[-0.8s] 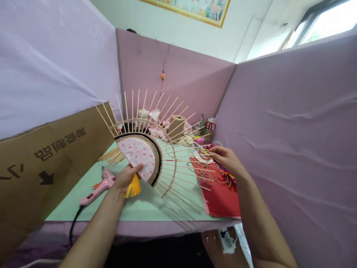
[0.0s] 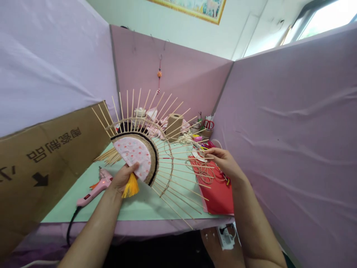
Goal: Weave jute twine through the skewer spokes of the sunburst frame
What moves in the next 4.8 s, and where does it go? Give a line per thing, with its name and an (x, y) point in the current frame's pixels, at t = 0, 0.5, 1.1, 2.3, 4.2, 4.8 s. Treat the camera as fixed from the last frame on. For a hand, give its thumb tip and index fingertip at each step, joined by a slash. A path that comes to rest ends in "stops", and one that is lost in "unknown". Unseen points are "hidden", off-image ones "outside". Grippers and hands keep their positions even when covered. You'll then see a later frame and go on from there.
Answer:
sunburst skewer frame with yellow tassel: (150, 149) (157, 154) (160, 156) (159, 156) (144, 116) (157, 143)
jute twine strand: (203, 160) (178, 175) (185, 161) (183, 170) (196, 167) (193, 163)
left hand: (141, 163)/(141, 156) (148, 169)/(151, 164) (151, 173)/(154, 166) (151, 171)/(153, 164) (139, 134)/(139, 132) (153, 156)/(152, 150)
right hand: (206, 155)/(204, 155) (171, 181)/(167, 182) (185, 155)/(187, 155) (188, 165)/(186, 163) (199, 176)/(193, 164) (194, 164)/(192, 160)

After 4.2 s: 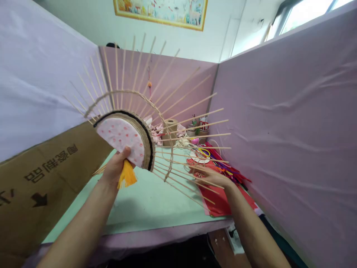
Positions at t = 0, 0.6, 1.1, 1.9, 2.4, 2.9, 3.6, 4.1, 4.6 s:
sunburst skewer frame with yellow tassel: (134, 127) (152, 150) (152, 151) (151, 150) (152, 151) (157, 154) (161, 156) (161, 156) (158, 154)
jute twine strand: (192, 170) (188, 167) (208, 164) (207, 165) (189, 177) (188, 172) (187, 165) (185, 167) (185, 174)
left hand: (130, 144)/(132, 142) (149, 164)/(148, 158) (148, 167)/(147, 162) (147, 166)/(146, 159) (148, 166)/(147, 160) (152, 169)/(153, 163) stops
right hand: (196, 178)/(190, 167) (189, 167)/(187, 163) (222, 156)/(221, 156) (221, 161)/(221, 162) (187, 177)/(188, 178) unknown

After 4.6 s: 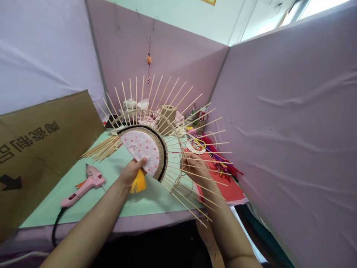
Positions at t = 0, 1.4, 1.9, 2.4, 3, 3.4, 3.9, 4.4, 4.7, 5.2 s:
sunburst skewer frame with yellow tassel: (155, 141) (148, 135) (147, 137) (154, 141) (158, 142) (157, 138) (157, 130) (147, 133) (144, 133) (142, 129)
jute twine strand: (183, 164) (210, 162) (190, 169) (177, 171) (186, 154) (181, 156) (182, 148) (183, 149) (181, 149) (190, 153)
left hand: (148, 158)/(149, 151) (142, 154)/(140, 149) (141, 155)/(141, 151) (146, 159)/(149, 154) (147, 160)/(151, 154) (148, 155)/(150, 148) (151, 142)/(148, 137) (143, 144)/(140, 142) (141, 146)/(140, 146) (142, 143)/(137, 139)
right hand: (186, 159)/(185, 160) (231, 165)/(228, 165) (187, 171)/(187, 173) (172, 175)/(172, 177) (187, 151)/(189, 147) (184, 148)/(187, 144) (180, 144)/(183, 146) (182, 146)/(182, 148) (180, 151)/(179, 154) (191, 147)/(191, 147)

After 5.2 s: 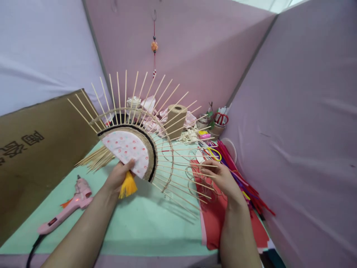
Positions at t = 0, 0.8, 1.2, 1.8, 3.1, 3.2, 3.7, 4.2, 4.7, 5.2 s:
sunburst skewer frame with yellow tassel: (141, 138) (139, 137) (143, 139) (166, 155) (164, 155) (164, 155) (153, 149) (151, 149) (143, 142) (132, 130)
jute twine strand: (199, 176) (205, 178) (196, 178) (198, 175) (195, 178) (195, 177) (188, 183) (188, 186) (187, 182) (205, 183)
left hand: (137, 158)/(135, 150) (137, 157)/(133, 147) (139, 157)/(138, 149) (158, 174)/(158, 163) (159, 175)/(160, 167) (158, 173)/(159, 166) (149, 169)/(148, 160) (149, 169)/(147, 160) (140, 163)/(137, 155) (138, 159)/(131, 147)
right hand: (200, 169)/(201, 166) (211, 166)/(212, 160) (195, 179)/(195, 178) (197, 172)/(196, 167) (196, 169)/(196, 165) (198, 168)/(198, 162) (191, 176)/(188, 173) (185, 182)/(186, 179) (185, 181)/(185, 175) (206, 178)/(207, 173)

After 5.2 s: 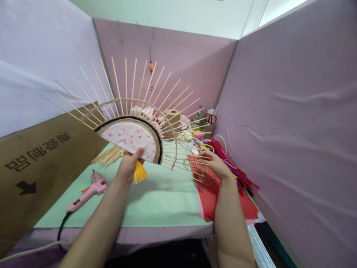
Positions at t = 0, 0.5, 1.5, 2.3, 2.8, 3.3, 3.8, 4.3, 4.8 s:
sunburst skewer frame with yellow tassel: (138, 125) (123, 115) (163, 131) (167, 140) (164, 135) (160, 131) (158, 131) (157, 130) (131, 118)
jute twine strand: (197, 165) (200, 164) (191, 168) (200, 159) (198, 162) (196, 163) (194, 166) (192, 166) (195, 167)
left hand: (143, 146)/(137, 139) (135, 143)/(128, 136) (162, 149)/(158, 142) (162, 157)/(161, 150) (161, 153)/(157, 146) (157, 150)/(154, 143) (157, 150)/(152, 143) (156, 149)/(151, 142) (137, 143)/(130, 136)
right hand: (198, 160)/(199, 157) (200, 155)/(201, 154) (181, 175)/(180, 173) (203, 156)/(204, 152) (198, 158)/(199, 153) (199, 159)/(197, 156) (193, 159)/(192, 161) (191, 159)/(191, 160) (190, 163)/(188, 158)

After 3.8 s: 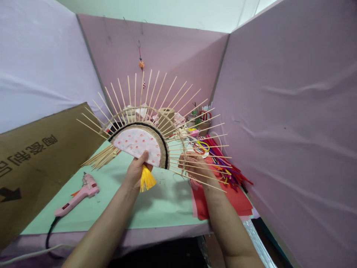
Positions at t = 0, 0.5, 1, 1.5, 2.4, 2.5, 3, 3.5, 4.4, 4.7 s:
sunburst skewer frame with yellow tassel: (148, 131) (146, 130) (117, 118) (97, 110) (142, 114) (157, 120) (151, 127) (155, 135) (150, 134) (150, 134)
jute twine strand: (185, 165) (183, 166) (187, 166) (193, 165) (182, 168) (184, 167) (187, 163) (189, 160) (184, 163) (182, 165)
left hand: (147, 150)/(143, 143) (145, 149)/(141, 142) (125, 144)/(117, 137) (122, 144)/(111, 139) (152, 141)/(145, 137) (164, 144)/(158, 139) (145, 144)/(144, 137) (151, 152)/(148, 144) (147, 149)/(145, 142) (147, 149)/(144, 142)
right hand: (183, 158)/(183, 160) (181, 158)/(182, 159) (181, 162)/(180, 157) (192, 154)/(193, 154) (176, 177)/(175, 176) (174, 181)/(173, 179) (191, 187)/(181, 163) (192, 154)/(194, 152) (188, 154)/(188, 153) (183, 159)/(185, 160)

